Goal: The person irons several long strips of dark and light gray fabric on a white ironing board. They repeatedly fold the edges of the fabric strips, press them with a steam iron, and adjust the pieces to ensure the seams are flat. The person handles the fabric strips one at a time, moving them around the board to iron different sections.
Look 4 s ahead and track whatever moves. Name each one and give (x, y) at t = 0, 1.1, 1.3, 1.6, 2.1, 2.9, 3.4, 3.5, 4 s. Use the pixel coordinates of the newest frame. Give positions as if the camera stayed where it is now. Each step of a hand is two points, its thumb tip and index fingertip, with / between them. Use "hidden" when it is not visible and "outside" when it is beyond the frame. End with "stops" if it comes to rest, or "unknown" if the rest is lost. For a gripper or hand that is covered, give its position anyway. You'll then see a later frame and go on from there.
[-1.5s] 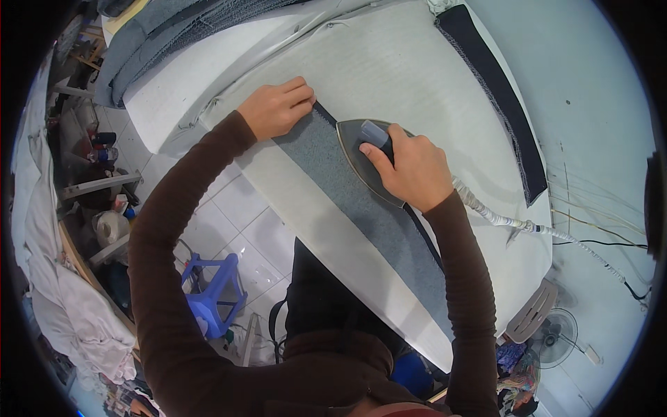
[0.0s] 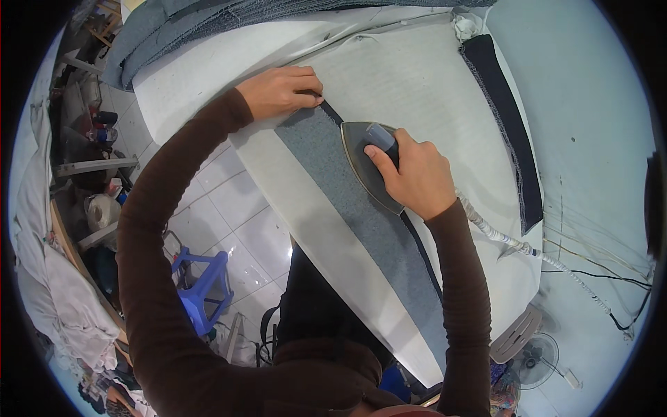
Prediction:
steam iron: (377, 160) (364, 144) (359, 140) (349, 123) (342, 126) (449, 288) (408, 208) (407, 203) (365, 154)
long dark and gray fabric strip: (386, 238) (381, 227) (379, 224) (378, 225) (378, 225) (401, 254) (387, 250) (387, 248) (375, 226)
left hand: (306, 104)/(310, 100) (315, 95)/(312, 88) (312, 95)/(309, 88) (265, 84)/(259, 79) (191, 140)/(183, 139) (311, 85)/(297, 83) (310, 89)/(299, 85) (308, 89)/(299, 86) (290, 86)/(288, 81)
right hand: (372, 150)/(398, 153) (359, 133)/(388, 134) (354, 128)/(384, 129) (340, 109)/(372, 113) (334, 109)/(366, 116) (454, 276)/(459, 276) (406, 196)/(420, 197) (402, 188)/(417, 192) (358, 136)/(385, 145)

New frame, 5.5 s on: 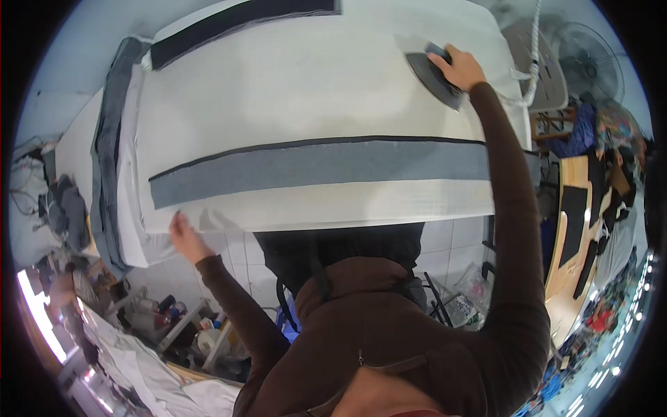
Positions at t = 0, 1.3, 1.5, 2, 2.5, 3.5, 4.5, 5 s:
long dark and gray fabric strip: (360, 158) (320, 163) (299, 176) (173, 213) (202, 195) (207, 266) (559, 86) (402, 21)
left hand: (179, 219)/(177, 216) (169, 220)/(170, 216) (251, 191)/(252, 179) (137, 201)/(142, 195) (154, 182)/(152, 187) (109, 247)/(151, 196) (388, 178)/(393, 147) (243, 125)/(243, 112)
right hand: (429, 55)/(444, 56) (556, 152)/(553, 144) (467, 127)/(460, 123) (143, 194)/(146, 194) (141, 200)/(138, 201) (189, 201)/(179, 196) unknown

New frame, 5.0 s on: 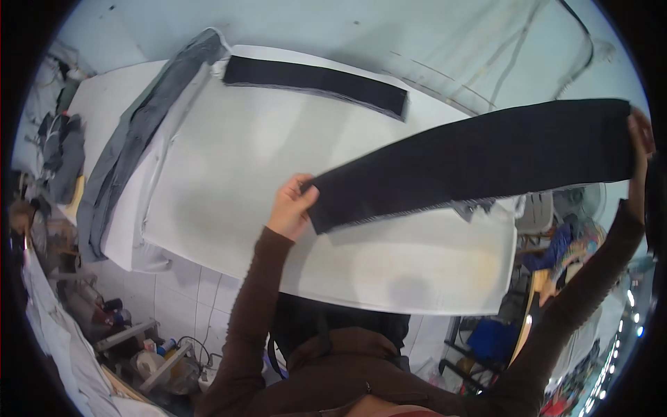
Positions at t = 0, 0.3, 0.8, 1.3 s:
long dark and gray fabric strip: (464, 162) (347, 93) (313, 80) (317, 78)
left hand: (314, 191)/(314, 178) (220, 103)/(224, 95) (228, 61)/(231, 56) (207, 67)/(203, 63)

